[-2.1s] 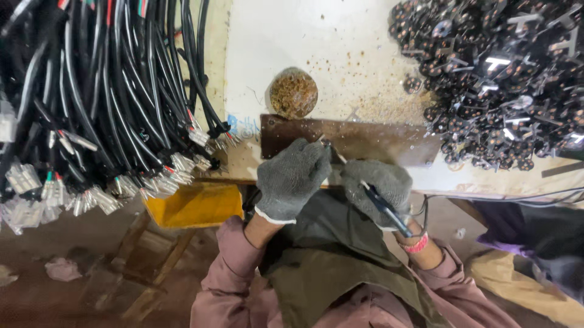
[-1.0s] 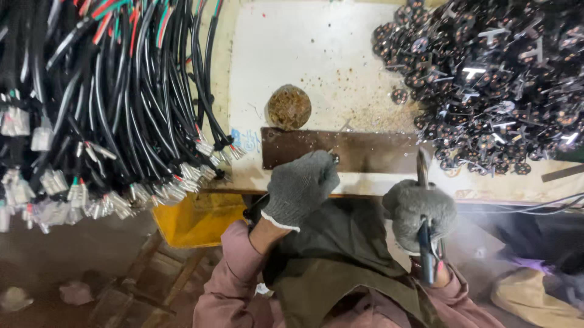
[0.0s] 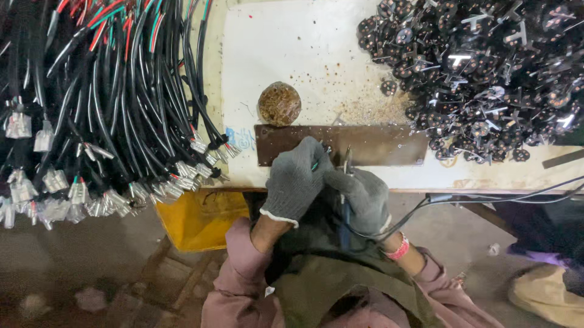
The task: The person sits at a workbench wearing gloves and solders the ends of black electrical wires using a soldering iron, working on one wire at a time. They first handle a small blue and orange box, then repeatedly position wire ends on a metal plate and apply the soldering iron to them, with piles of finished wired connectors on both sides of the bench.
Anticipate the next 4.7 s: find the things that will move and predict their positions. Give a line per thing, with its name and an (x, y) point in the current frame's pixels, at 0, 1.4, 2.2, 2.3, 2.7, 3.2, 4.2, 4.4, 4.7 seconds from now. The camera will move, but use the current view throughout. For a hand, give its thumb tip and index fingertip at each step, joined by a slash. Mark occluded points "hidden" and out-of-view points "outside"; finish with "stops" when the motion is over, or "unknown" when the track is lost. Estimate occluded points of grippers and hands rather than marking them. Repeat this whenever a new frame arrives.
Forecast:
blue-handled soldering iron: (346, 200) (381, 184) (388, 180) (384, 182) (358, 185) (363, 181) (375, 202) (372, 204) (367, 207)
black cable with red and green wires: (315, 167) (335, 167) (247, 136) (272, 154) (330, 179) (326, 154) stops
round black contact disc with metal tab: (327, 150) (328, 156) (234, 110) (263, 135) (324, 158) (331, 151) stops
left hand: (326, 158)/(316, 159) (332, 177)/(335, 178) (262, 134)/(258, 132) (278, 159)/(277, 157) (329, 186)/(332, 179) (322, 158)/(317, 155) stops
right hand: (338, 192)/(333, 181) (349, 175)/(367, 163) (360, 163)/(379, 150) (356, 161)/(371, 153) (332, 180)/(339, 158) (334, 166)/(345, 148) (353, 192)/(354, 178) (346, 196)/(349, 182) (342, 198)/(347, 181)

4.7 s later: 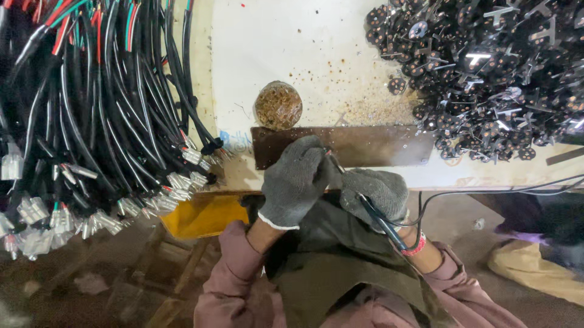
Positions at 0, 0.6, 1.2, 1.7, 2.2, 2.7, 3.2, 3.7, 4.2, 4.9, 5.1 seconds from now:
blue-handled soldering iron: (368, 206) (378, 203) (371, 202) (369, 202) (405, 176) (398, 183) (373, 189) (411, 189) (404, 199) (452, 182) (436, 167)
black cable with red and green wires: (327, 154) (328, 152) (327, 151) (328, 154) (295, 163) (300, 161) (298, 162) (295, 161) (299, 156) (282, 160) (283, 160)
round black contact disc with metal tab: (330, 152) (331, 150) (330, 149) (332, 153) (307, 150) (311, 146) (310, 148) (307, 148) (304, 148) (299, 147) (299, 147)
left hand: (325, 158)/(321, 153) (327, 158)/(321, 152) (327, 157)/(322, 155) (325, 158)/(321, 154) (302, 154)/(301, 152) (305, 152)/(302, 153) (303, 152)/(303, 153) (303, 153)/(300, 153) (301, 157)/(302, 142) (294, 154)/(292, 152) (296, 154)/(294, 150)
right hand: (342, 195)/(348, 180) (348, 188)/(353, 178) (343, 191)/(347, 176) (344, 193)/(348, 178) (407, 155)/(405, 153) (371, 150)/(385, 140) (377, 174)/(369, 161) (396, 157)/(402, 154) (362, 189)/(361, 167) (440, 140)/(462, 138) (430, 135)/(444, 127)

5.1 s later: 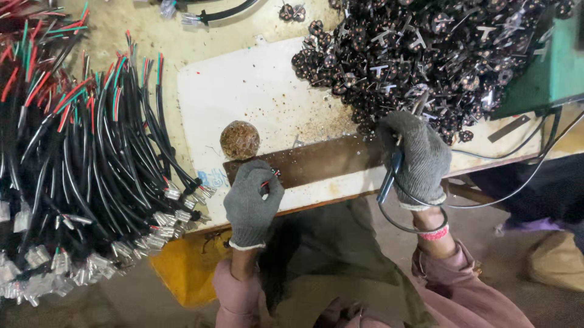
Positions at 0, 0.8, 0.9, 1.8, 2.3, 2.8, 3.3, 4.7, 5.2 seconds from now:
blue-handled soldering iron: (398, 159) (325, 197) (339, 190) (374, 174) (378, 173) (368, 205) (403, 208) (362, 205) (359, 197)
black cable with red and green wires: (265, 187) (270, 187) (271, 185) (298, 188) hidden hidden hidden hidden hidden
round black contact disc with metal tab: (276, 172) (280, 171) (281, 169) (317, 184) hidden hidden hidden hidden hidden
left hand: (276, 180)/(272, 176) (278, 176)/(276, 175) (278, 176)/(276, 174) (288, 191)/(280, 177) (191, 131)/(172, 120) (317, 184)/(317, 171) (305, 204)/(304, 201) (305, 206)/(304, 193) (304, 207)/(305, 202)
right hand: (384, 133)/(390, 123) (326, 186)/(316, 169) (333, 184)/(328, 166) (344, 167)/(360, 152) (355, 158)/(360, 148) (341, 201)/(337, 196) (361, 192)/(359, 179) (335, 200)/(343, 183) (325, 206)/(330, 179)

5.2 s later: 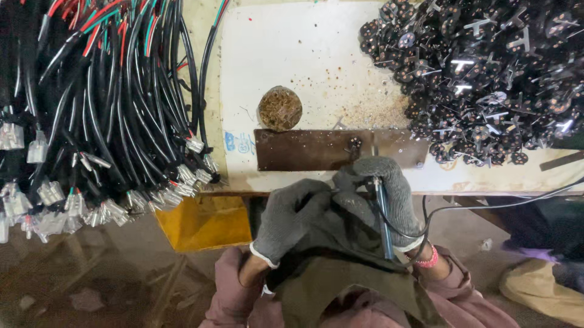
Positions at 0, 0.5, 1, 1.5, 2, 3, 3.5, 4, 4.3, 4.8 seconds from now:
blue-handled soldering iron: (381, 199) (379, 196) (388, 181) (425, 230) (361, 182) (384, 204) (381, 208) (386, 202) (387, 203) (385, 208)
black cable with red and green wires: (332, 190) (336, 184) (278, 157) (328, 159) (317, 156) (335, 154) stops
round black contact disc with metal tab: (355, 144) (355, 144) (355, 144) (355, 144) (330, 146) (340, 147) stops
left hand: (319, 194)/(322, 189) (328, 193)/(328, 190) (282, 157)/(276, 154) (327, 166)/(324, 160) (310, 159)/(307, 157) (333, 165)/(329, 156) (337, 162)/(332, 155) (339, 160)/(332, 162) stops
right hand: (341, 198)/(355, 173) (351, 189)/(368, 175) (352, 163)/(375, 151) (409, 206)/(403, 190) (343, 169)/(355, 164) (363, 191)/(369, 181) (358, 195)/(364, 185) (360, 186)/(367, 176) (362, 190)/(369, 178) (362, 194)/(367, 183)

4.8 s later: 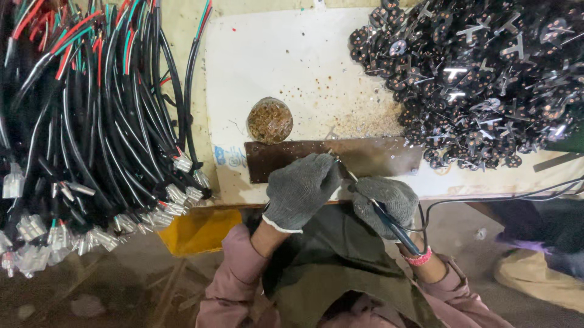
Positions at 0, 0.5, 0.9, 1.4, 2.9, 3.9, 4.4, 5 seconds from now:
blue-handled soldering iron: (381, 212) (373, 211) (380, 206) (381, 208) (350, 182) (371, 204) (373, 200) (381, 193)
black cable with red and green wires: (332, 160) (332, 159) (332, 158) (333, 160) hidden (318, 163) (319, 174) (329, 187)
round black contact disc with metal tab: (334, 157) (334, 157) (334, 157) (334, 157) hidden (318, 159) (317, 171) (318, 170)
left hand: (334, 167)/(328, 168) (334, 166)/(327, 170) (333, 167)/(328, 168) (334, 169)/(329, 168) (329, 175)/(318, 171) (321, 174)/(309, 170) (320, 196)/(322, 185) (324, 195)/(323, 186)
right hand: (357, 198)/(362, 188) (354, 196)/(360, 187) (355, 196)/(359, 184) (355, 197)/(360, 184) (343, 159)/(342, 141) (338, 191)/(350, 176) (353, 185)/(357, 167) (335, 189)/(355, 168)

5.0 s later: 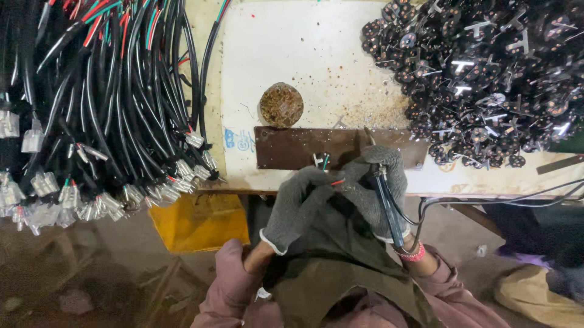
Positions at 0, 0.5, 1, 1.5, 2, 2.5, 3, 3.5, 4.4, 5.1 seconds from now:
blue-handled soldering iron: (384, 190) (375, 186) (379, 187) (393, 203) (398, 190) (367, 190) (368, 183) (378, 183) (376, 212) (381, 212)
black cable with red and green wires: (332, 181) (320, 158) (338, 169) (313, 167) (267, 157) (336, 177) (332, 158) (331, 156) (334, 156) (336, 159)
round black contact disc with metal tab: (322, 161) (318, 149) (332, 158) (303, 147) (256, 137) (334, 157) (338, 155) stops
left hand: (327, 189)/(326, 180) (322, 176)/(321, 170) (336, 178)/(337, 175) (313, 163)/(310, 161) (278, 160)/(275, 157) (331, 179)/(329, 171) (328, 165)/(325, 158) (329, 163)/(326, 155) (334, 164)/(332, 157) (336, 163)/(330, 159)
right hand: (338, 184)/(359, 163) (341, 174)/(358, 154) (348, 174)/(369, 161) (367, 172)/(388, 167) (374, 165)/(386, 154) (344, 177)/(350, 162) (337, 174)/(353, 153) (348, 176)/(362, 156) (353, 197)/(358, 187) (356, 198)/(360, 186)

